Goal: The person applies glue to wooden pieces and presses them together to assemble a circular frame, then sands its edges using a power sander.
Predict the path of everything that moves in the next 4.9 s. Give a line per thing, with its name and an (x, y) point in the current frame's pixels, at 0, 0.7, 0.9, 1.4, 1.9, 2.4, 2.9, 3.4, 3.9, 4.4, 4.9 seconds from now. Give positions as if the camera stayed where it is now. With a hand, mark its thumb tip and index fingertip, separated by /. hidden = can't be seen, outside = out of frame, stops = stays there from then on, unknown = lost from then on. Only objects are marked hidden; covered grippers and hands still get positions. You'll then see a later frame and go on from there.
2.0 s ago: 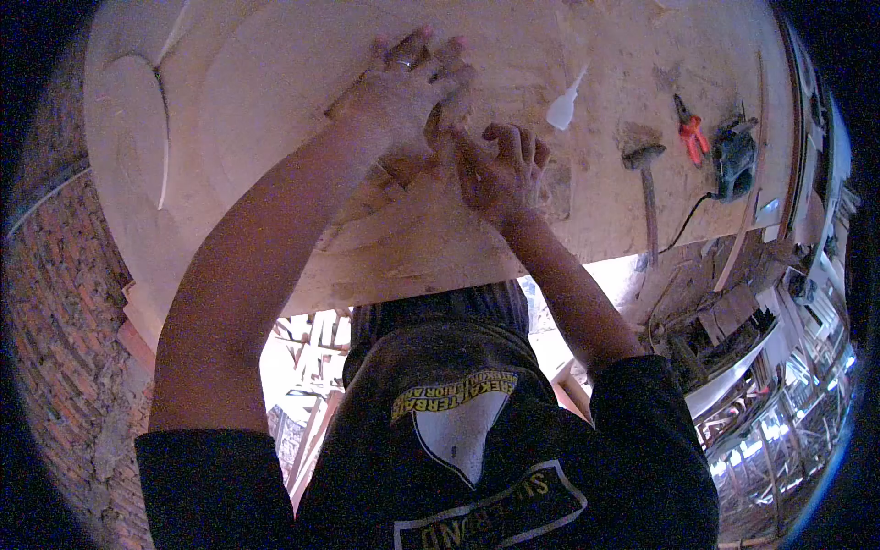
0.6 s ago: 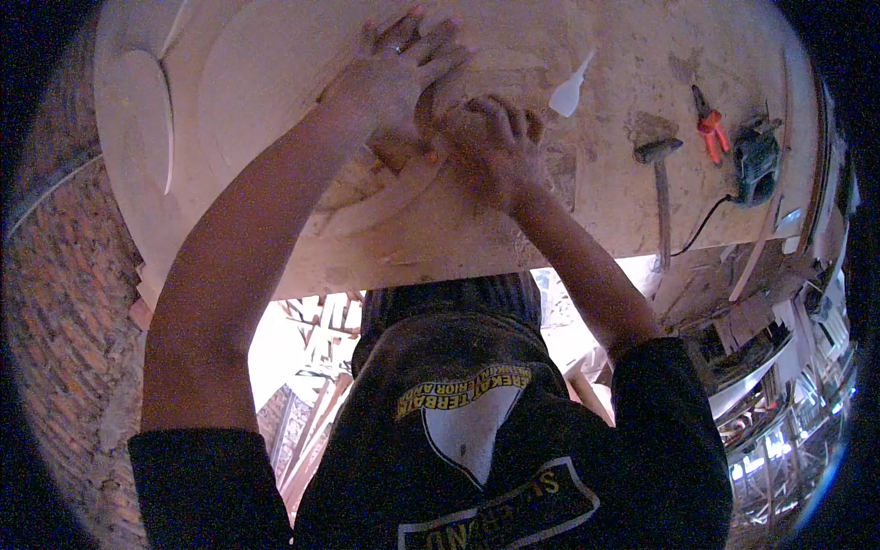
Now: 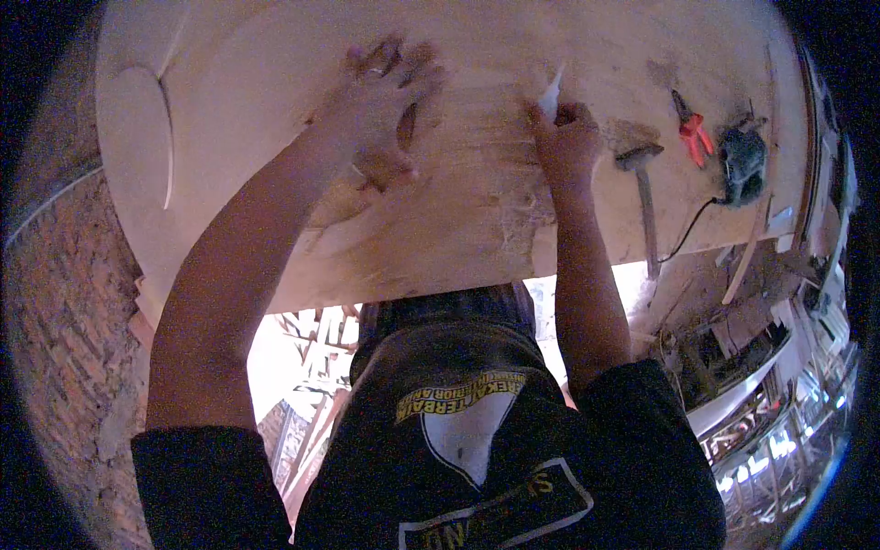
white glue bottle: (550, 100) (486, 179) (480, 176) (476, 172) (476, 169) (480, 164) (484, 159) (497, 151) (502, 149) (503, 147) (576, 115)
right hand: (525, 102)/(557, 111) (488, 188)/(498, 174) (485, 183)/(498, 170) (481, 177)/(494, 164) (480, 173)/(493, 162) (485, 168)/(498, 156) (491, 163)/(503, 149) (501, 158)/(512, 146) (503, 155)/(515, 143) (504, 154)/(518, 141) (567, 131)/(562, 124)

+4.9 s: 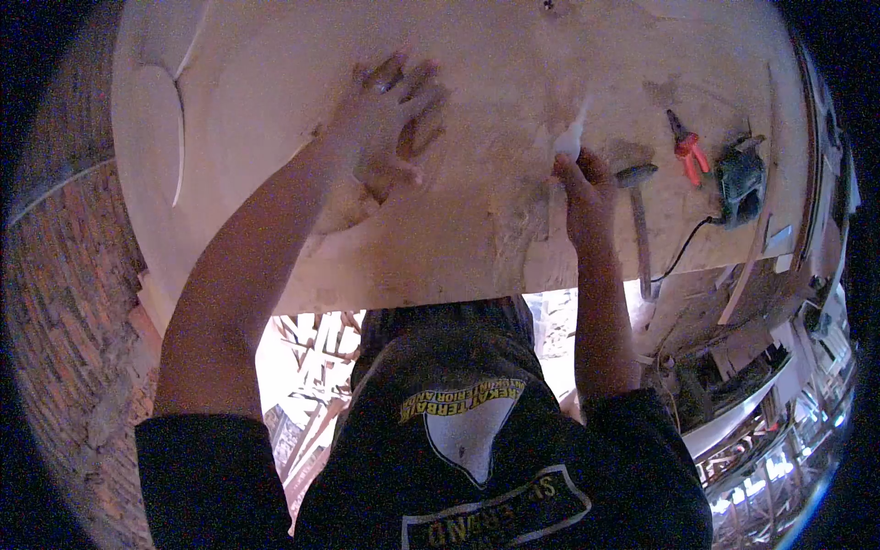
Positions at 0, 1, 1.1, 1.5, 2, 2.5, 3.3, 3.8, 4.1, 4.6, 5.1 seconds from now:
white glue bottle: (571, 140) (590, 100) stops
left hand: (404, 176)/(445, 86) (395, 177)/(425, 87) (396, 166)/(421, 86) (422, 144)/(441, 94) (423, 175)/(458, 93) (428, 169)/(461, 83) (429, 175)/(467, 85) (430, 164)/(470, 86) (432, 160)/(472, 87) (435, 160)/(472, 86) (429, 167)/(475, 85)
right hand: (564, 155)/(560, 148) (624, 57)/(624, 58) (597, 24)/(597, 22) (579, 25)/(581, 20) (602, 138)/(603, 129) (471, 131)/(473, 126) (471, 132)/(478, 128) (466, 135)/(474, 130) (462, 136)/(471, 133) (457, 143)/(459, 140) (450, 147)/(457, 141)

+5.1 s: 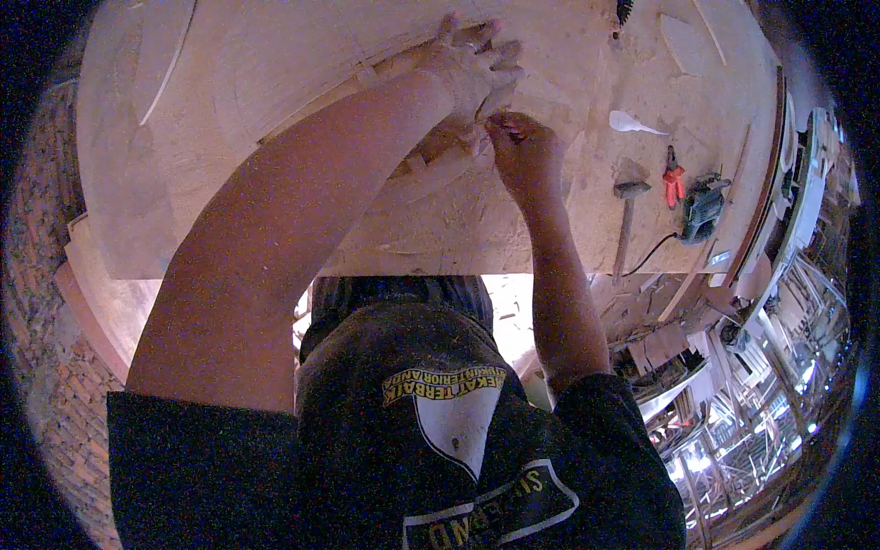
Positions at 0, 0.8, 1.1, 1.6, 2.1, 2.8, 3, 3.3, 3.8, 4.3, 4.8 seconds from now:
white glue bottle: (624, 122) (624, 122) (624, 122) (624, 122) (571, 128) (482, 179) (481, 179) (484, 179) (484, 181) (485, 178) (492, 172)
left hand: (453, 139)/(519, 73) (453, 123)/(512, 70) (456, 118)/(508, 67) (441, 127)/(501, 64) (417, 138)/(483, 64) (411, 133)/(481, 65) (413, 134)/(481, 65) (413, 139)/(484, 66) stops
right hand: (488, 124)/(492, 120) (510, 115)/(513, 110) (506, 114)/(507, 106) (586, 149)/(601, 148) (547, 136)/(549, 137) (474, 194)/(483, 191) (472, 195)/(482, 189) (477, 192)/(488, 186) (479, 192)/(487, 187) (478, 191)/(488, 185) (486, 183)/(495, 180)

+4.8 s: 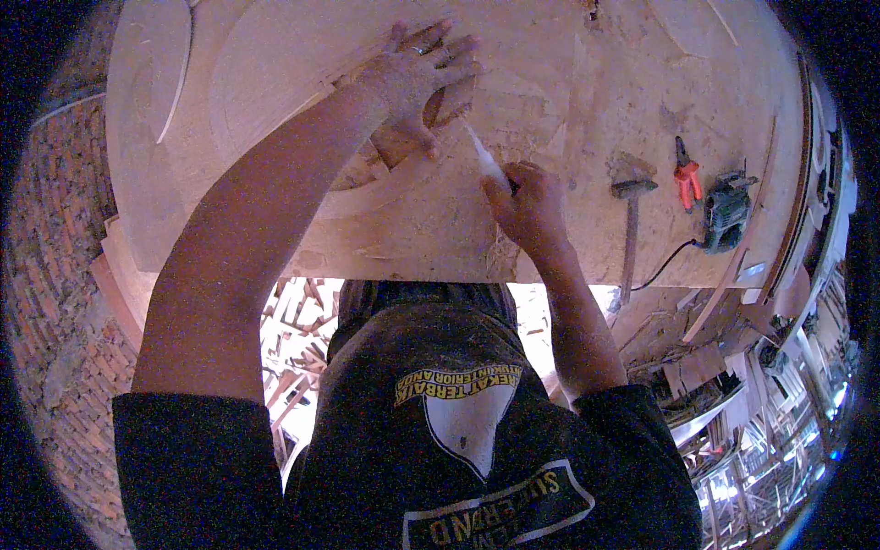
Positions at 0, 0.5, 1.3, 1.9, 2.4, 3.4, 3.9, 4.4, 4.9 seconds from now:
white glue bottle: (491, 168) (496, 164) (585, 146) (611, 87) stops
round plywood frame with cutouts: (342, 82) (342, 82) (342, 82) (342, 82) (342, 82) (236, 151) (258, 192) (274, 176) (270, 173)
right hand: (489, 181)/(500, 179) (495, 176)/(506, 178) (566, 161)/(565, 159) (604, 72)/(616, 81) (582, 106)/(631, 103) (329, 220)/(358, 203) (395, 218)/(421, 196) (276, 209)/(291, 170) (245, 202)/(267, 158)

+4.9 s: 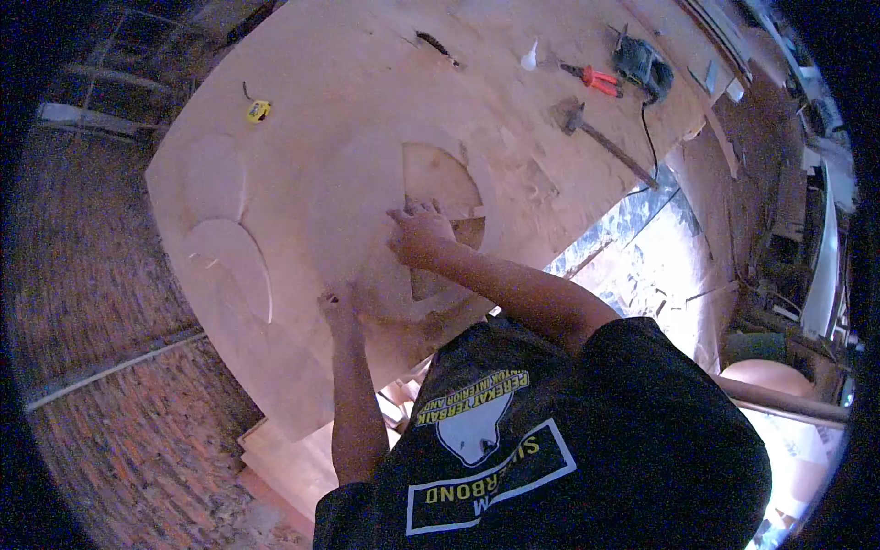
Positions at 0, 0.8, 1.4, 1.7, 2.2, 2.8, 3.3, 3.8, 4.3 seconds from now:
round plywood frame with cutouts: (401, 217) (319, 152) (416, 209) (428, 227) stops
left hand: (351, 283)/(342, 287) (253, 210)/(241, 191) (417, 318)/(436, 292) (451, 336)/(449, 304) (444, 251)/(408, 230) (428, 149)/(375, 145) (428, 146)/(373, 149) (422, 145)/(376, 146) (411, 151)/(376, 148)
right hand: (394, 246)/(393, 212) (512, 148)/(510, 136) (523, 211)/(520, 185) (516, 237)/(520, 209) (531, 208)/(531, 192) (510, 153)/(504, 145) (403, 87)/(402, 82) (378, 98)/(378, 95) (435, 137)/(421, 137)

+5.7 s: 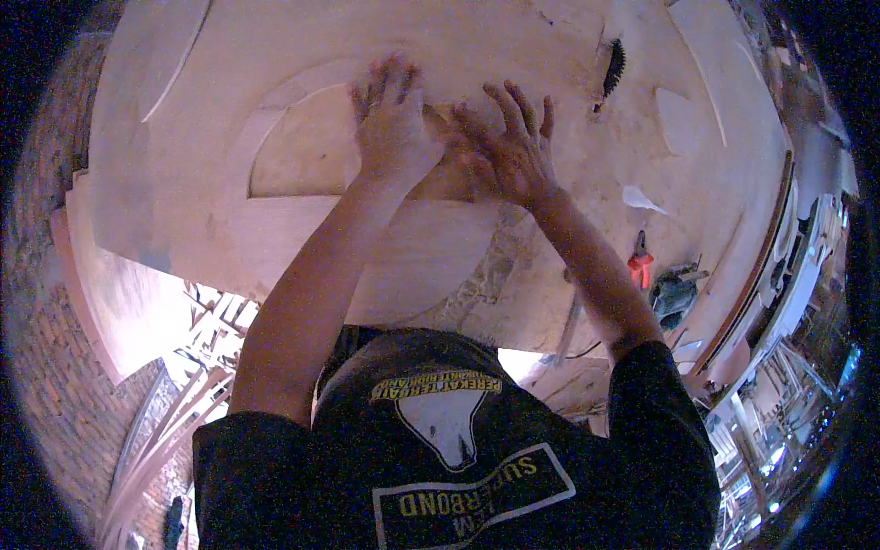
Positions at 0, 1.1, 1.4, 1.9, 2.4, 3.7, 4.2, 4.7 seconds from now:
left hand: (441, 119)/(416, 66) (295, 218)/(249, 199) (205, 229)/(178, 227) (272, 220)/(212, 195) (274, 221)/(214, 190) (187, 194)/(157, 199) (189, 195)/(157, 203) (243, 164)/(172, 168)
right hand: (464, 156)/(461, 111) (471, 134)/(466, 116) (472, 130)/(473, 122) (365, 115)/(363, 98) (363, 144)/(361, 110) (494, 1)/outside (294, 102)/(292, 95) (286, 133)/(267, 117)

